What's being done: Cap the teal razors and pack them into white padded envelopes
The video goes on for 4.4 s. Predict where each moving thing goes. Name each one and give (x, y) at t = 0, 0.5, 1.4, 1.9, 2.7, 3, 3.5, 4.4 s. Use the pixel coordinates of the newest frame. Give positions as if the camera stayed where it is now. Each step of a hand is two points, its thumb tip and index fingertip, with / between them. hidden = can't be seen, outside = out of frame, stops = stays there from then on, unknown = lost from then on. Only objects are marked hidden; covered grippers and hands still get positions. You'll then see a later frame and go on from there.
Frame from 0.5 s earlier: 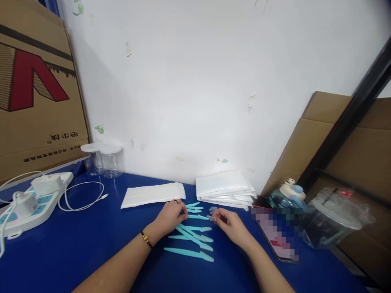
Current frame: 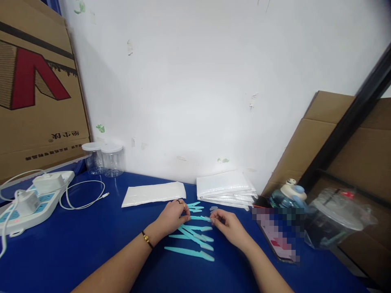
teal razor: (192, 211) (189, 210) (194, 216) (196, 220) stops
teal razor: (194, 208) (194, 208) (194, 208) (192, 206) (193, 214) stops
teal razor: (192, 204) (192, 204) (192, 204) (192, 204) (192, 204) (192, 204) (187, 203) (194, 213)
clear razor cap: hidden (219, 214) (207, 217) (208, 222) stops
clear razor cap: hidden (214, 211) (214, 211) (214, 211) (211, 217) (206, 217) stops
clear razor cap: (214, 208) (214, 208) (214, 208) (214, 208) (214, 208) (214, 208) (214, 208) (206, 214)
left hand: (189, 217)/(189, 217) (186, 213)/(188, 210) (191, 212)/(187, 218) (187, 209)/(190, 206) (190, 211)/(186, 215) (190, 211)/(187, 216) (184, 207)/(186, 203) (187, 209)/(187, 214)
right hand: (212, 219)/(212, 223) (223, 213)/(219, 213) (212, 218)/(210, 221) (222, 210)/(217, 210) (218, 219)/(214, 219) (214, 218)/(210, 219) (221, 209)/(215, 206) (212, 214)/(208, 216)

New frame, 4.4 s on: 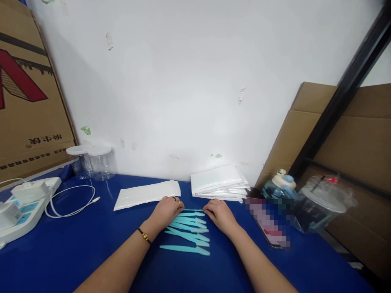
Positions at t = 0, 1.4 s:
left hand: (182, 207)/(182, 212) (183, 230)/(187, 225)
right hand: (206, 210)/(203, 212) (198, 230)/(195, 223)

